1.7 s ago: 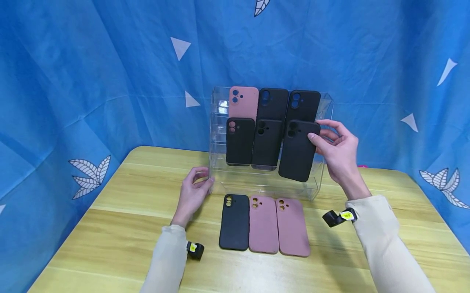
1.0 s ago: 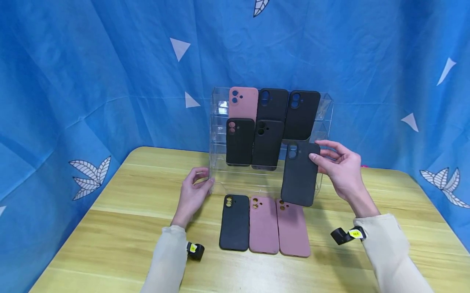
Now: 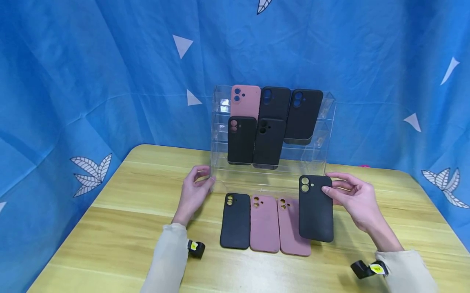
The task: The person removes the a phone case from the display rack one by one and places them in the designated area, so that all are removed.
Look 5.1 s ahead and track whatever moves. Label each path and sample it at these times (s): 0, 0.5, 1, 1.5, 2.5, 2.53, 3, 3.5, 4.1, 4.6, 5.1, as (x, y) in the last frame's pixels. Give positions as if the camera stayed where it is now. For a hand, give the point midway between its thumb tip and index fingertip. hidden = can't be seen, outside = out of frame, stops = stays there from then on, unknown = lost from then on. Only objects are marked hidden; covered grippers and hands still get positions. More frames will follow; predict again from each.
black phone case: (316, 208) (320, 217) (325, 225) (328, 228) (323, 229) stops
right hand: (323, 182) (326, 190) (330, 197) (331, 199) (323, 204) (323, 204) (321, 206) (324, 200) (320, 190) (314, 175) (305, 163)

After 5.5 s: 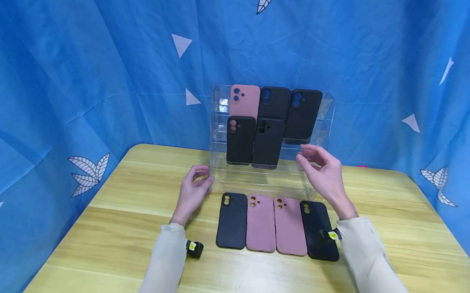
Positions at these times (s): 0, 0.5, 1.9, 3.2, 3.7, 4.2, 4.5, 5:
black phone case: (268, 143) (268, 143) (268, 143) (269, 145) (271, 143) (277, 136) (281, 142) (287, 150)
right hand: (299, 152) (295, 141) (283, 129) (282, 130) (287, 129) (294, 122) (297, 126) (305, 134)

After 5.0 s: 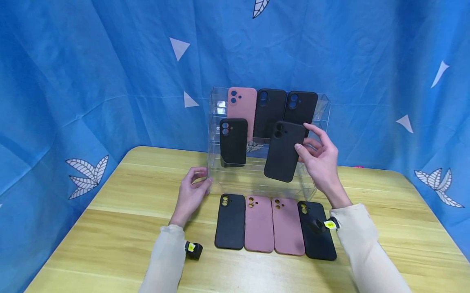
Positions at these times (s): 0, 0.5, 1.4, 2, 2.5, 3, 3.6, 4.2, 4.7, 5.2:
black phone case: (284, 151) (292, 160) (313, 187) (335, 205) (351, 218) (355, 227) (355, 231) (348, 234) stops
right hand: (301, 135) (306, 144) (327, 167) (346, 183) (357, 193) (358, 200) (354, 207) (351, 212) stops

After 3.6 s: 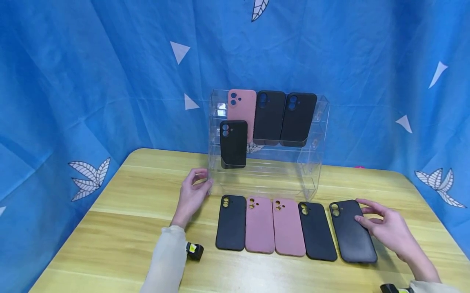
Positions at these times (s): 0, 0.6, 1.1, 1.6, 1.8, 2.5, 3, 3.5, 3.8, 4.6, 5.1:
black phone case: (352, 231) (342, 233) (340, 231) (341, 227) stops
right hand: (355, 208) (352, 212) (350, 212) (350, 211) (350, 205) (338, 184) (323, 173) (308, 161) (296, 155) (269, 145) (260, 139)

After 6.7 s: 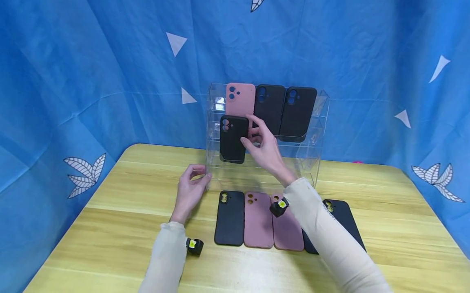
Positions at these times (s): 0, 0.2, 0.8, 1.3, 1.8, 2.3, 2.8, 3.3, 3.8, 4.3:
black phone case: (234, 139) (234, 139) (235, 135) (241, 140) (246, 153) (255, 164) (265, 174) (276, 179) (289, 184) (304, 188)
right hand: (245, 128) (247, 129) (249, 125) (255, 124) (260, 137) (267, 147) (277, 156) (287, 161) (300, 165) (315, 169)

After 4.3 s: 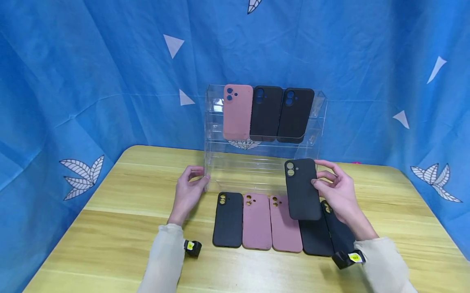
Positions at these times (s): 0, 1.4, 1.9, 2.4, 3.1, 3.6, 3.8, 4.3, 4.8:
black phone case: (303, 189) (344, 206) (365, 214) (378, 225) (377, 232) (375, 232) stops
left hand: (209, 173) (210, 173) (209, 173) (209, 173) (209, 173) (209, 173) (209, 173) (209, 173) (202, 157)
right hand: (313, 170) (354, 186) (372, 192) (381, 202) (374, 209) (376, 211) (376, 212) (377, 210) (371, 196)

